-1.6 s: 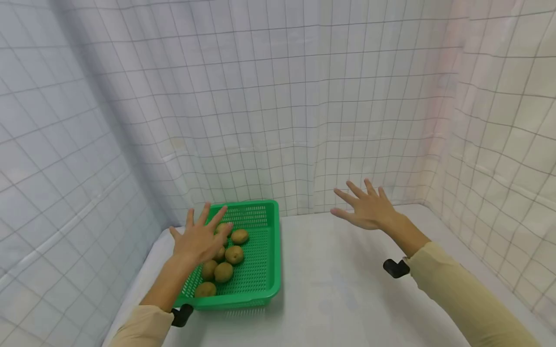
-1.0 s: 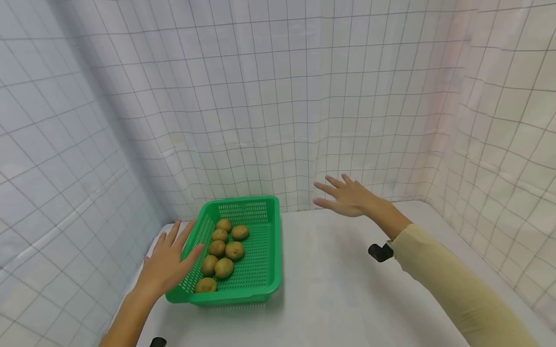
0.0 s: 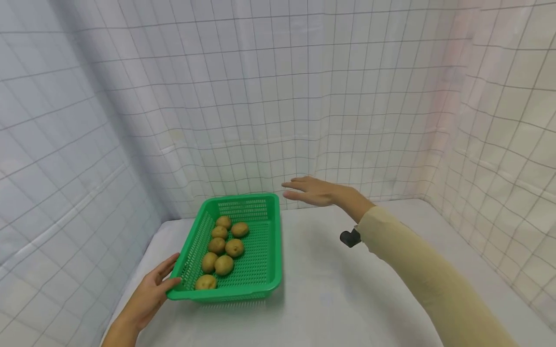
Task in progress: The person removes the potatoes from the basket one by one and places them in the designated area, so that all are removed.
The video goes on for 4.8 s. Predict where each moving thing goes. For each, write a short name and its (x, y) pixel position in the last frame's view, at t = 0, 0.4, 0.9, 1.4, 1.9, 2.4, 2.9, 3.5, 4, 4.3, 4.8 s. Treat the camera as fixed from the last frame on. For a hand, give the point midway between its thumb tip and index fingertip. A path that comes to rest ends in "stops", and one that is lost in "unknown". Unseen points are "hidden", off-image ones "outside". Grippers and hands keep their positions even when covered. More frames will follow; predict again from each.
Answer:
yellow-brown potato: (224, 265) (224, 265) (224, 265) (224, 265) (224, 265) (224, 265) (224, 265) (225, 270) (228, 273) (224, 266) (222, 253)
right hand: (275, 189) (265, 192) (245, 201) (224, 216) (207, 237) (206, 251) (206, 261) (211, 271) (217, 272) (216, 267) (213, 255)

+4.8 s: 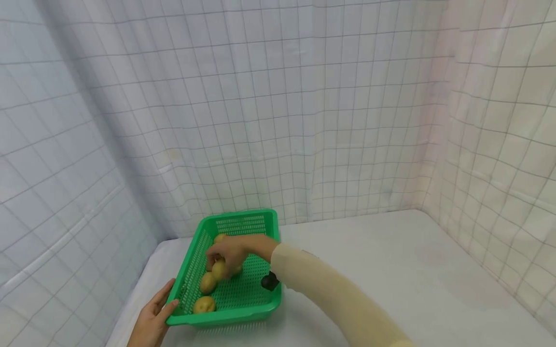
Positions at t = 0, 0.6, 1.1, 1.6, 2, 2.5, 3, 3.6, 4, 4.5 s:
yellow-brown potato: (220, 270) (236, 250) (246, 241) (253, 236) (264, 232) (284, 225) (298, 224) (309, 230) (318, 235) (320, 240)
right hand: (210, 273) (227, 253) (236, 246) (243, 240) (254, 235) (273, 227) (286, 225) (298, 232) (307, 237) (309, 240)

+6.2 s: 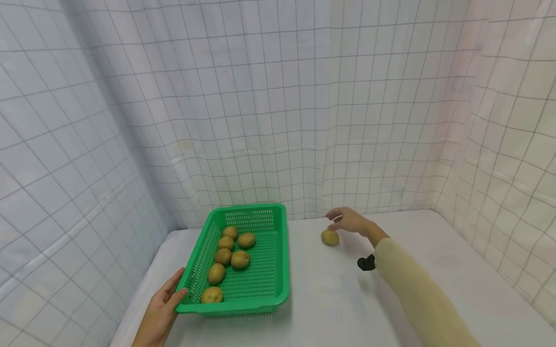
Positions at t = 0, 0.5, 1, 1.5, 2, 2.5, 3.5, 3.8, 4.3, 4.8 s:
right hand: (318, 222) (312, 219) (302, 218) (287, 218) (274, 220) (258, 226) (231, 236) (225, 239) (223, 243) (225, 253)

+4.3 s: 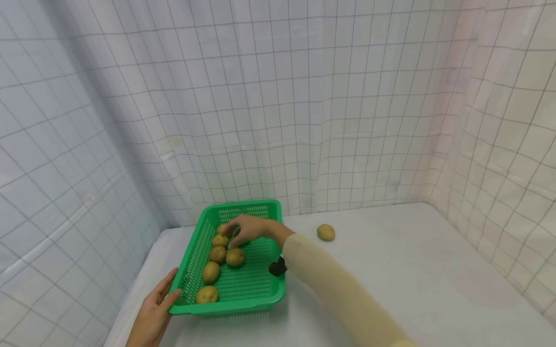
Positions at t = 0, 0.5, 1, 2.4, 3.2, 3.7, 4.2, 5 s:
yellow-brown potato: (235, 257) (235, 257) (235, 257) (222, 243) (238, 230) (252, 225) (267, 220) (295, 216)
right hand: (217, 242) (219, 251) (221, 257) (208, 245) (224, 230) (239, 226) (255, 221) (281, 217)

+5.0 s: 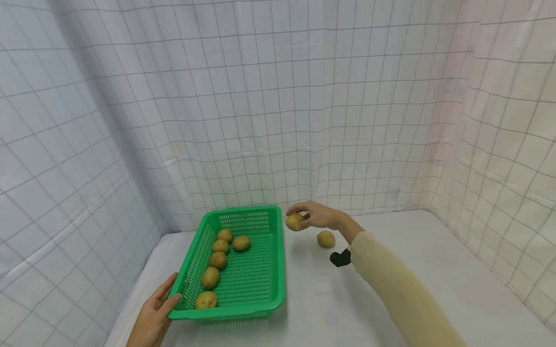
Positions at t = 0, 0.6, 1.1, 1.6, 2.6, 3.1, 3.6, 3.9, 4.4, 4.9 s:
yellow-brown potato: (295, 222) (314, 222) (327, 224) (336, 226) (348, 234) (349, 238) stops
right hand: (282, 222) (301, 221) (314, 224) (324, 226) (336, 234) (336, 237) (337, 236) (338, 232) (338, 228) (331, 223)

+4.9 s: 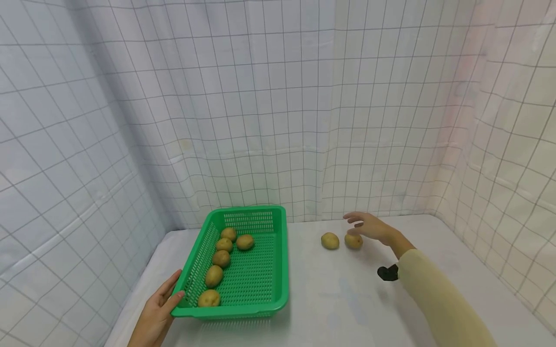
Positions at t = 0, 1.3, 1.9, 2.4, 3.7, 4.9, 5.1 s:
right hand: (336, 225) (306, 230) (298, 230) (290, 229) (258, 226) (232, 231) (228, 233)

